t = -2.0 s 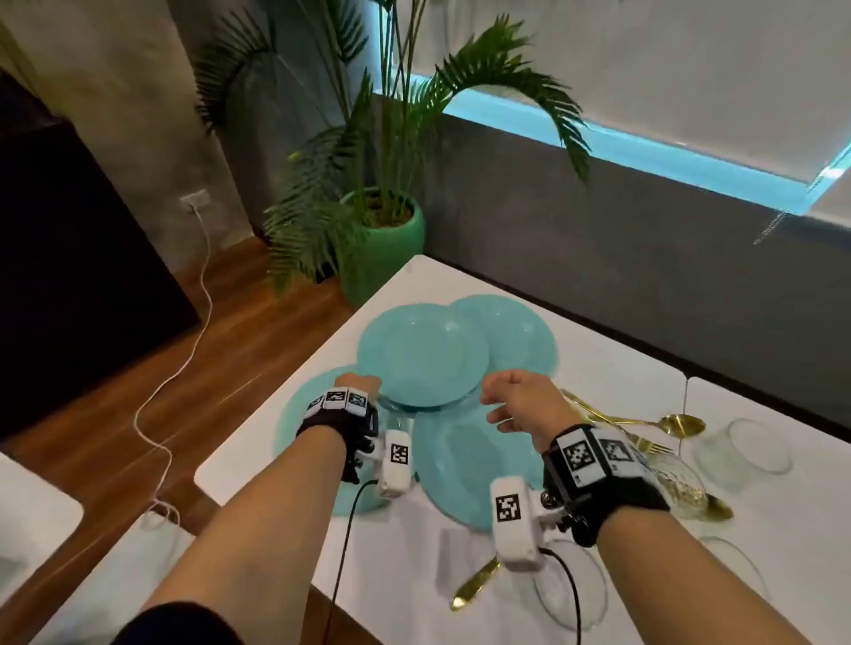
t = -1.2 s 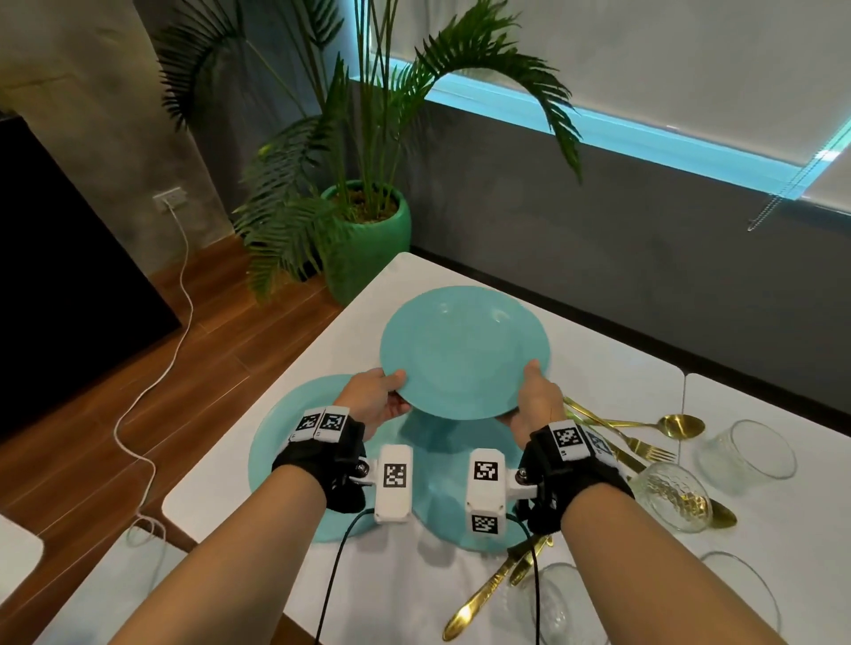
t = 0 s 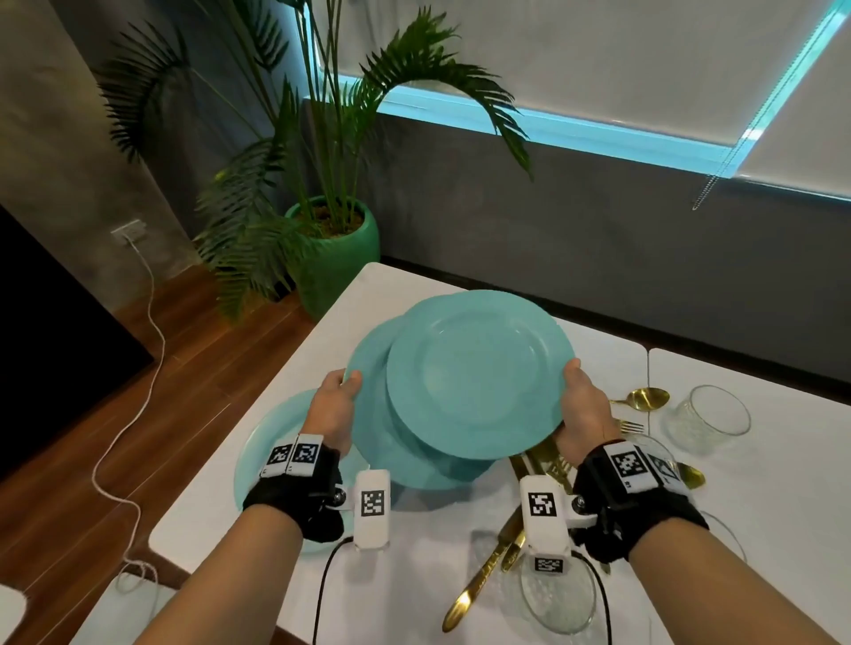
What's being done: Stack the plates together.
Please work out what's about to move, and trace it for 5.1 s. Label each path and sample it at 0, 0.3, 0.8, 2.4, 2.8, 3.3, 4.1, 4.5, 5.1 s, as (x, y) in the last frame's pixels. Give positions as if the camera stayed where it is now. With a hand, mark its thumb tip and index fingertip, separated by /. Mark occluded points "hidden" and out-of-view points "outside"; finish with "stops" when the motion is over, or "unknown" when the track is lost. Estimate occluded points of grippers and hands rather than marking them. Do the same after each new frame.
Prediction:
teal plate: (481, 374) (440, 403) (388, 373) (314, 384) hidden hidden hidden hidden hidden
teal plate: (406, 428) (345, 372) hidden hidden hidden hidden hidden hidden hidden
teal plate: (444, 328) (444, 328) (444, 328) (408, 359) (372, 388) (355, 418) (309, 451) (294, 495) (294, 487)
teal plate: (282, 450) (282, 450) (282, 450) (282, 450) (282, 450) (301, 488) hidden hidden hidden
left hand: (357, 372)/(363, 373) (341, 378)/(352, 375) (306, 361)/(320, 362) (291, 357)/(313, 358) (274, 382)/(322, 381) (259, 470)/(259, 473) (234, 442)/(256, 437) (206, 496)/(210, 493) (221, 492)/(221, 494)
right hand: (573, 359)/(547, 367) (532, 364)/(509, 375) (488, 336)/(482, 348) (498, 346)/(484, 345) (466, 361)/(453, 344) (447, 384)/(426, 375) (399, 425)/(373, 410) (373, 462)/(363, 458) (372, 462)/(366, 464)

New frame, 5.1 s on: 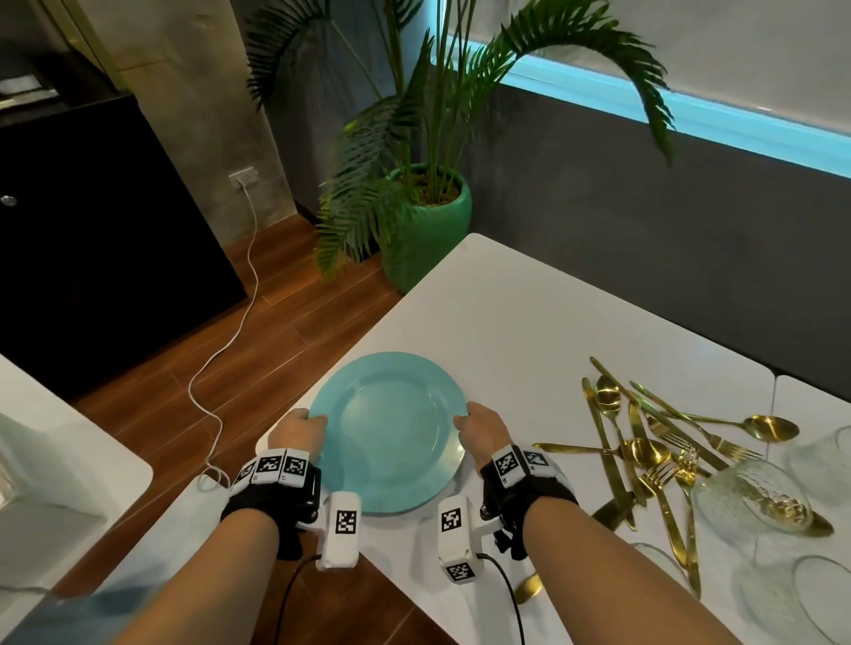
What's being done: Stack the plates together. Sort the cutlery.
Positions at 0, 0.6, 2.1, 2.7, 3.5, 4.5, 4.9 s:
bunch of gold spoons and forks: hidden (574, 450) (574, 431) (609, 413) (612, 410) (629, 401) (608, 407)
gold spoon: (613, 415) (613, 415) (632, 402) (612, 415) hidden hidden hidden
gold fork: (689, 499) hidden hidden hidden (720, 486) (678, 421) (618, 421)
gold fork: hidden hidden hidden hidden (645, 501) (631, 512) (625, 516)
left hand: (320, 420)/(317, 423) (552, 420)/(549, 415) (554, 435)/(557, 437) (612, 408)/(632, 432) (618, 410)/(622, 430) (637, 412)/(646, 429) (615, 410)/(618, 423)
right hand: (460, 426)/(457, 425) (696, 355)/(688, 345) (623, 414)/(642, 427) (602, 421)/(617, 447) (698, 522)/(693, 522) (656, 438)/(665, 452) (633, 473)/(654, 492)

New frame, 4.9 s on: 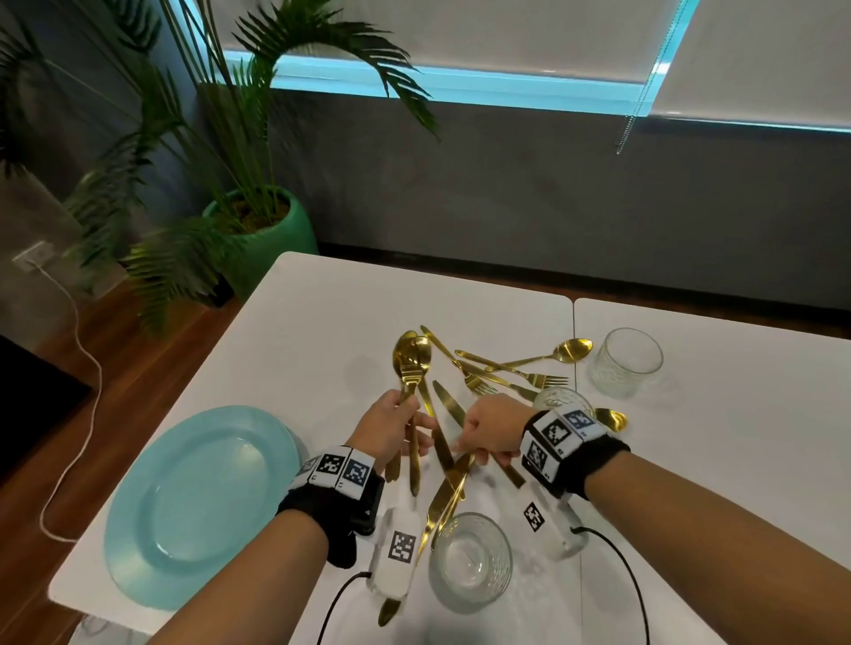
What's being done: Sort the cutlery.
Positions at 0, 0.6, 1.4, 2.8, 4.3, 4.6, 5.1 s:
bunch of gold spoons and forks: (410, 392) (397, 390) (379, 362) (385, 340) (354, 344) (367, 348) (388, 338)
gold fork: (459, 485) (470, 448) (382, 353) hidden hidden hidden hidden
gold fork: (460, 366) (460, 366) (447, 348) hidden hidden hidden hidden
gold fork: (524, 375) (524, 375) hidden (478, 351) hidden hidden hidden
left hand: (415, 394)/(423, 404) (403, 401)/(414, 405) (385, 370)/(399, 374) (382, 349)/(391, 361) (350, 358)/(350, 376) (364, 361)/(366, 376) (385, 351)/(386, 367)
right hand: (449, 445)/(471, 455) (459, 459)/(472, 473) (432, 348)/(448, 359) (494, 348)/(496, 340) (466, 355)/(464, 363) (487, 328)/(494, 318) (641, 412)/(622, 408)

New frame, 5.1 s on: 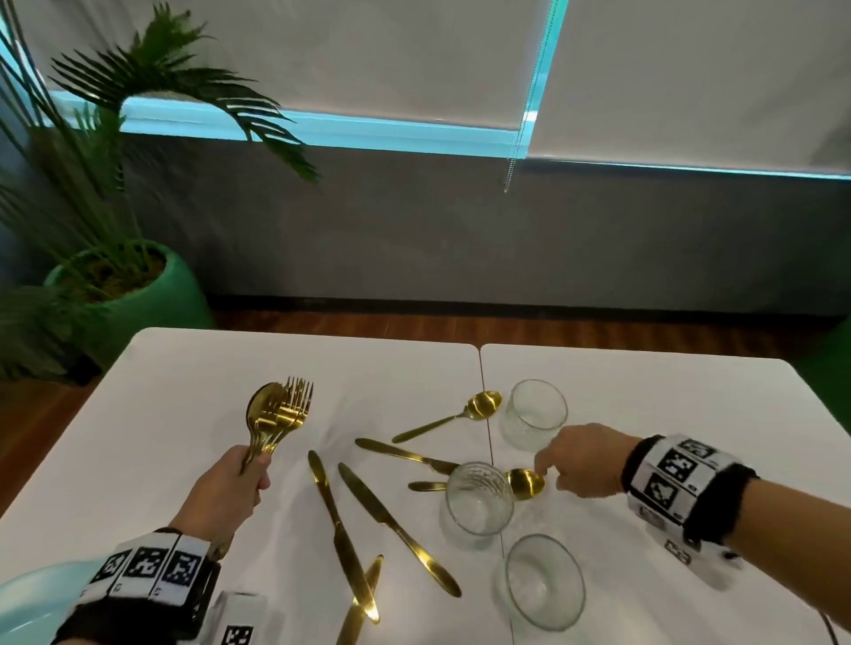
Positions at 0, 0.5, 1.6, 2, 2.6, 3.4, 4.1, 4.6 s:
bunch of gold spoons and forks: (269, 432) (306, 431) (320, 406) (280, 411) (229, 405) (218, 516) (227, 609) (222, 616)
gold spoon: (455, 416) (455, 416) (455, 416) (476, 400) (301, 370) hidden hidden hidden
gold spoon: (499, 485) (463, 484) (345, 401) (301, 399) (242, 386) (216, 504) hidden hidden
left hand: (265, 450)/(269, 469) (303, 447)/(307, 464) (330, 411)/(328, 439) (292, 419)/(288, 447) (242, 410)/(248, 432) (250, 521)/(231, 532) outside outside
right hand: (553, 476)/(536, 469) (482, 472)/(486, 469) (359, 396)/(370, 385) (397, 422)/(409, 414) (313, 389)/(315, 399) (256, 519)/(278, 522) (340, 497)/(363, 496) (388, 511)/(400, 510)

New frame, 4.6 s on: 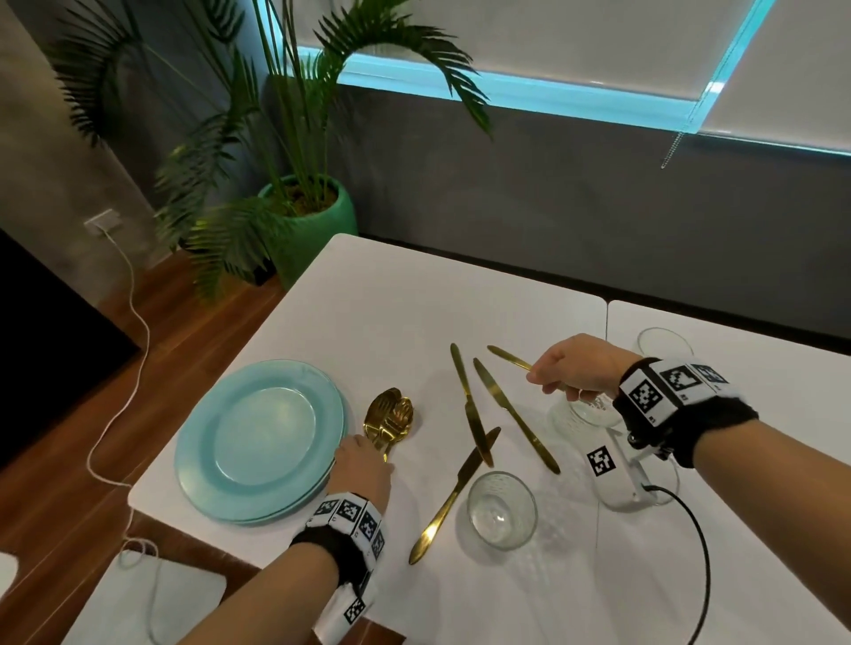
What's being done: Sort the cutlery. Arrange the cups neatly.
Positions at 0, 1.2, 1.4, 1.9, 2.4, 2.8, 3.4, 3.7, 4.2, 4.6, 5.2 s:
bunch of gold spoons and forks: (384, 428) (369, 449) stops
clear drinking glass: (501, 509) (495, 490) (496, 481) (427, 354) (309, 317) (301, 320) stops
clear drinking glass: hidden (637, 477) (633, 475) (522, 409) (373, 326) (354, 331) (346, 330) stops
clear drinking glass: (592, 412) (592, 412) (592, 412) (592, 412) (592, 412) (592, 412) (592, 412) (592, 412) (581, 400) (476, 343) (407, 343)
clear drinking glass: (662, 350) (662, 350) (662, 350) (662, 350) (662, 350) (662, 350) (662, 350) (662, 350) (656, 358) (649, 353) (454, 303)
left hand: (386, 456)/(357, 441) (512, 536)/(497, 460) (519, 526)/(499, 454) (463, 377)/(424, 336) (331, 322)/(290, 304) (325, 330)/(283, 310) (382, 318)/(353, 283) (572, 425)/(536, 369) (599, 430)/(564, 379) (498, 369)/(460, 331) (431, 357)/(386, 333)
right hand: (530, 374)/(536, 381) (610, 522)/(648, 467) (599, 507)/(641, 465) (505, 455)/(524, 410) (366, 356)/(387, 323) (352, 361)/(369, 326) (445, 337)/(452, 303) (653, 346)/(659, 327) (635, 383)/(673, 362) (616, 374)/(654, 356) (441, 333)/(461, 303)

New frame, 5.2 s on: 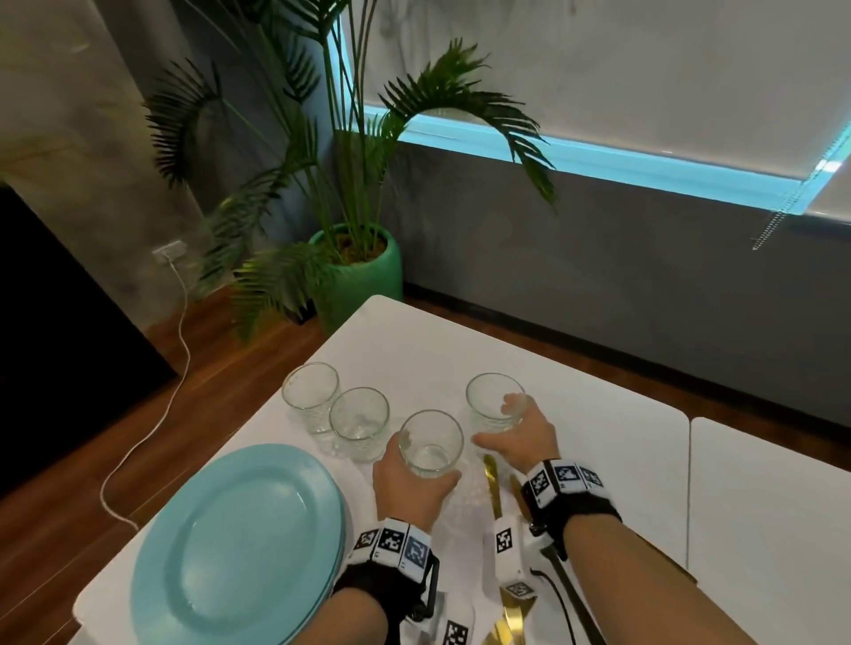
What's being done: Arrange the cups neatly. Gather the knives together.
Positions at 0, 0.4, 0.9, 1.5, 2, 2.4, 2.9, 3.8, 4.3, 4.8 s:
clear drinking glass: (495, 406) (459, 397) (443, 392) stops
gold knife: (499, 512) (499, 512) (499, 512) (499, 512) (499, 512) (511, 556) (521, 578) (553, 542) (546, 567) (503, 497)
gold knife: (558, 572) (558, 572) (558, 572) (558, 572) (558, 572) (586, 595) (608, 623) (630, 563) (541, 543) (500, 479)
gold knife: (606, 519) (606, 519) (606, 519) (606, 519) (606, 519) (606, 519) (606, 519) (606, 519) (606, 519) (570, 501)
left hand: (458, 472)/(408, 429) (453, 473)/(404, 431) (459, 472)/(402, 434) (417, 455)/(377, 419) (494, 514)/(490, 504) (493, 515)/(499, 504) (499, 511)/(500, 510) (540, 552)/(545, 559) (525, 572)/(540, 587) (492, 505)/(491, 513)
right hand: (474, 439)/(503, 401) (444, 430)/(470, 390) (443, 423)/(459, 390) (474, 428)/(477, 400) (554, 551)/(581, 556) (602, 627)/(610, 612) outside (623, 603)/(625, 607) (524, 615)/(541, 621) (593, 512)/(584, 516)

